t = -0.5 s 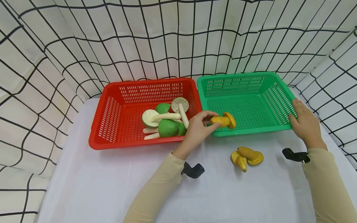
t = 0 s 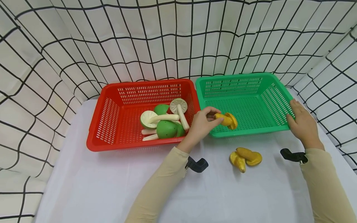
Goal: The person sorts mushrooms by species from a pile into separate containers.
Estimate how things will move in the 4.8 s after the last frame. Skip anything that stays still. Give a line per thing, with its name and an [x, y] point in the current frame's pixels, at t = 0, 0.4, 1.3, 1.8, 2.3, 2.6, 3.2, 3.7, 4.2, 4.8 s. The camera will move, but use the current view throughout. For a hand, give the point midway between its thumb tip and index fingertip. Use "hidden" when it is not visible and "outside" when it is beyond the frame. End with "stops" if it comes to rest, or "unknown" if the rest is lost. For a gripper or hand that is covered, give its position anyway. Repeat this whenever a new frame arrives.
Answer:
left hand: [215, 116] [220, 114] [220, 117] [217, 121] [217, 123] [220, 130] [231, 156] [234, 162] [234, 163] [238, 165]

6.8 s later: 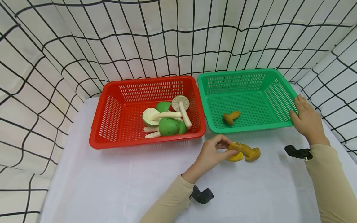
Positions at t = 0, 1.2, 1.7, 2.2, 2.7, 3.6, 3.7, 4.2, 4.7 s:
yellow toy mushroom: [234, 152] [233, 145] [230, 138] [227, 131] [227, 123] [225, 112] [225, 112] [226, 114] [233, 124]
left hand: [226, 148] [224, 139] [220, 132] [217, 125] [218, 118] [216, 106] [216, 107] [219, 109] [218, 110]

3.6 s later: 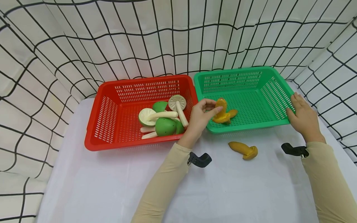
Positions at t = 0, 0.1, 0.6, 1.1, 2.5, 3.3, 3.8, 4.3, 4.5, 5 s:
yellow toy mushroom: [221, 111] [221, 111] [223, 113] [229, 123] stops
left hand: [212, 106] [212, 106] [215, 109] [214, 109] [217, 114] [222, 125] [234, 144] [235, 151] [232, 148] [229, 147]

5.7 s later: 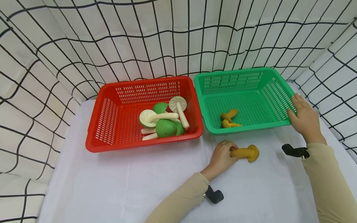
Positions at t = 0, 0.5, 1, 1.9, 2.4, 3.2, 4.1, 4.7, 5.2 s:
yellow toy mushroom: [245, 153] [246, 153] [244, 153] [244, 152] [245, 150] [240, 139] [237, 133] [235, 130] [231, 130]
left hand: [231, 153] [231, 153] [229, 153] [229, 152] [229, 150] [224, 140] [221, 134] [218, 131] [216, 128]

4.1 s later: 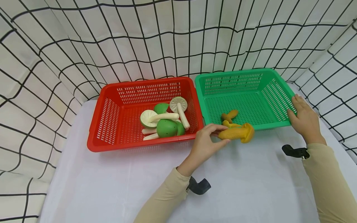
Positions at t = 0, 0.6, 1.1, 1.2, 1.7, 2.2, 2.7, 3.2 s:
yellow toy mushroom: [237, 133] [235, 130] [231, 130] [230, 129] [227, 124] [225, 121] [224, 120] [230, 118]
left hand: [221, 134] [219, 131] [217, 128] [216, 128] [212, 123] [211, 120] [211, 119] [217, 117]

